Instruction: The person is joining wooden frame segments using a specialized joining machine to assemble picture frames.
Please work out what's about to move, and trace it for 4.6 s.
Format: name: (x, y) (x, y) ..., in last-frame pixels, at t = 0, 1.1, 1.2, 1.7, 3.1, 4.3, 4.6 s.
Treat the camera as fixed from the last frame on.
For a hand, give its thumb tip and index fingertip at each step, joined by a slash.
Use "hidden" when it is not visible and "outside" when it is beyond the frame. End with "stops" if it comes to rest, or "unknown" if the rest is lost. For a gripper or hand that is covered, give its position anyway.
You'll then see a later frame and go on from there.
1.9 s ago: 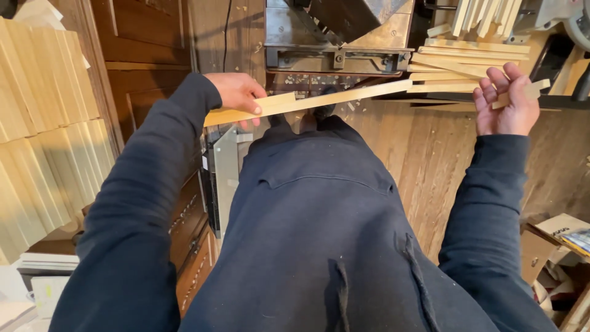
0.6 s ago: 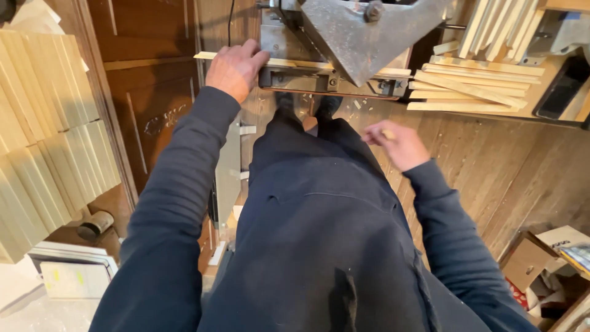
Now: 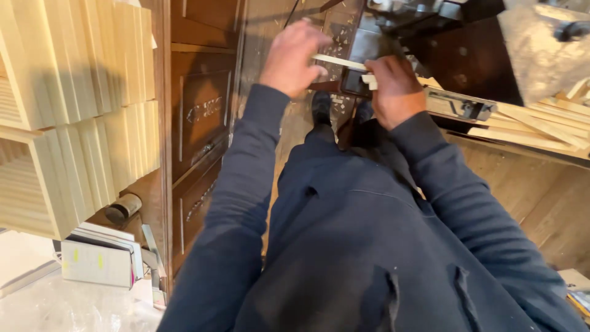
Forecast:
long wooden frame strip: (367, 68) (351, 69) (350, 69) (352, 69) (372, 60) (392, 64) (397, 67)
short wooden piece: (371, 81) (361, 81) (360, 81) (362, 80) (379, 79) (428, 146) (457, 141)
left hand: (316, 65)/(325, 46) (290, 56)/(287, 48) (289, 57)/(287, 49) (289, 56)/(286, 48) (366, 43)/(361, 39) (363, 58)/(370, 54) (367, 59)/(369, 55)
right hand: (381, 89)/(367, 66) (365, 88)/(354, 68) (364, 89)/(353, 68) (366, 90)/(355, 68) (384, 79)/(377, 59) (423, 137)/(416, 127) (445, 126)/(436, 127)

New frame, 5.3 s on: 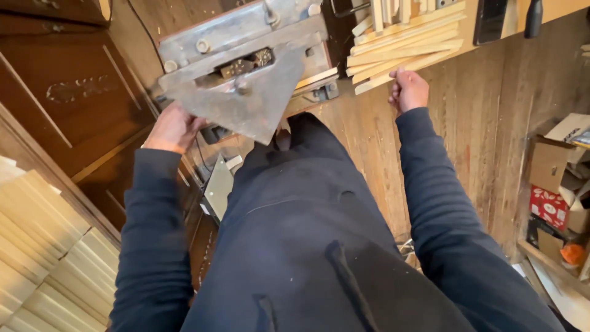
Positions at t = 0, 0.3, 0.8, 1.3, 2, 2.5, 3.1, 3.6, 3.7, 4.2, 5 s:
long wooden frame strip: (300, 85) (300, 87) (317, 81) (229, 110) (232, 109) (231, 109) (229, 113) (261, 99) (261, 99) (259, 101) (251, 103)
thin flat wooden slat: hidden hidden hidden (385, 24) (329, 71) (321, 73) (303, 86) (320, 77) (323, 77) (326, 79) (336, 73)
left hand: (206, 120)/(211, 114) (202, 116)/(204, 108) (207, 117)/(209, 102) (209, 116)/(212, 107) (210, 112)/(214, 106) (217, 107)/(222, 102) (216, 107)/(221, 103) (218, 105)/(220, 83) (218, 103)/(218, 86) (209, 105)/(210, 86) (217, 112)/(210, 85)
right hand: (400, 67)/(391, 75) (394, 18)/(404, 21) outside (381, 66)/(394, 47) (347, 72)/(346, 69) (341, 73)/(340, 70) (309, 85)/(307, 82) (290, 98)/(291, 86) (292, 96)/(293, 86) (304, 98)/(296, 86) (307, 95)/(296, 86)

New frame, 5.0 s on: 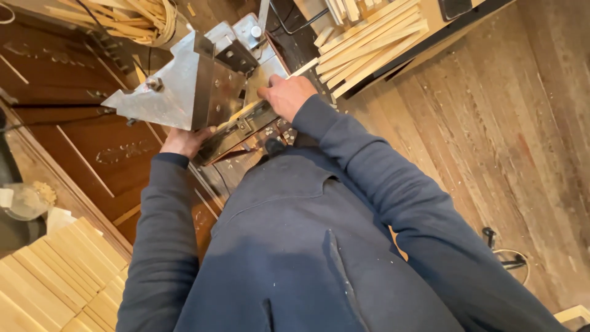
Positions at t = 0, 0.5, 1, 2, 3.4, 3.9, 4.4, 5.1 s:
long wooden frame strip: (236, 116) (235, 116) (222, 126) (227, 124) stops
thin flat wooden slat: (295, 74) (293, 73) (286, 83) hidden hidden hidden hidden hidden
left hand: (213, 131)/(207, 111) (214, 127)/(205, 112) (216, 130)/(220, 121) (214, 127)/(217, 124) stops
right hand: (274, 98)/(265, 93) (273, 98)/(266, 93) (272, 101)/(264, 99) (278, 109)/(278, 100) (235, 135)/(230, 110) (233, 134)/(232, 111) (233, 133)/(231, 113) (240, 133)/(234, 119)

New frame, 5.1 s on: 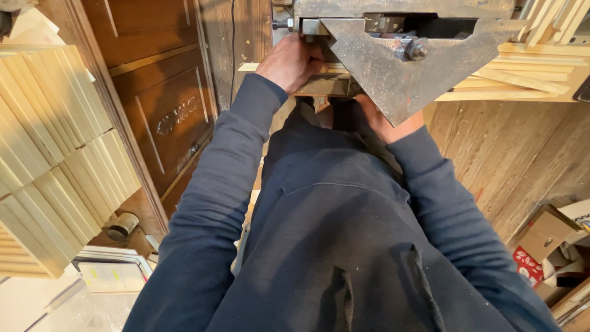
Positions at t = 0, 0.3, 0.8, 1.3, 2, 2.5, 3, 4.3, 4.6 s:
right hand: (360, 100)/(365, 80) (384, 105)/(388, 84) (404, 93)/(410, 77) (405, 91)/(409, 75) (412, 83)/(422, 69) (446, 72)/(447, 61) (416, 85)/(416, 70) (415, 74)/(419, 57) (411, 75)/(415, 59)

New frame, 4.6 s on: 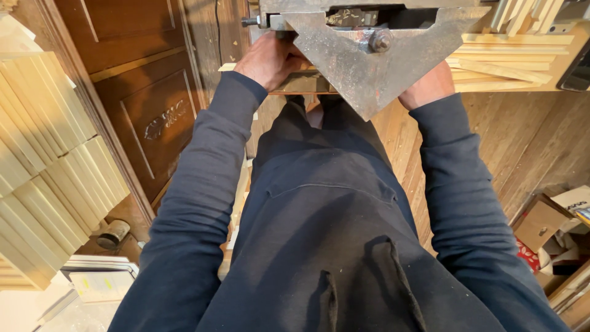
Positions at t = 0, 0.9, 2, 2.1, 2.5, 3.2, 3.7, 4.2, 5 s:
right hand: (390, 69)/(394, 52) (386, 70)/(388, 54) (392, 73)/(385, 60) (392, 73)/(386, 61) (392, 72)/(385, 59) (371, 73)/(370, 53) (369, 75)/(380, 50) (371, 74)/(374, 51) (379, 74)/(377, 55)

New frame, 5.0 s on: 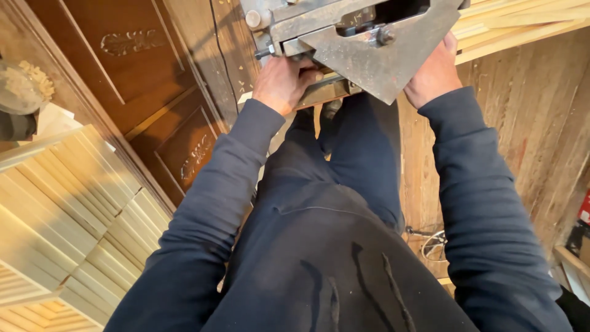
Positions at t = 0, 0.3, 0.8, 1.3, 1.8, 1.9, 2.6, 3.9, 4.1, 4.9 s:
left hand: (319, 73)/(316, 70) (319, 74)/(317, 68) (320, 73)/(315, 68) (318, 74)/(319, 68) (320, 75)/(317, 67) (320, 75)/(316, 67) (321, 73)/(314, 68) (310, 79)/(301, 59) stops
right hand: (398, 66)/(392, 47) (402, 64)/(395, 46) (406, 59)/(397, 45) (404, 60)/(397, 50) (407, 61)/(397, 47) (406, 60)/(398, 48) (407, 62)/(398, 52) (409, 60)/(402, 50) (409, 61)/(401, 51) (410, 60)/(401, 57)

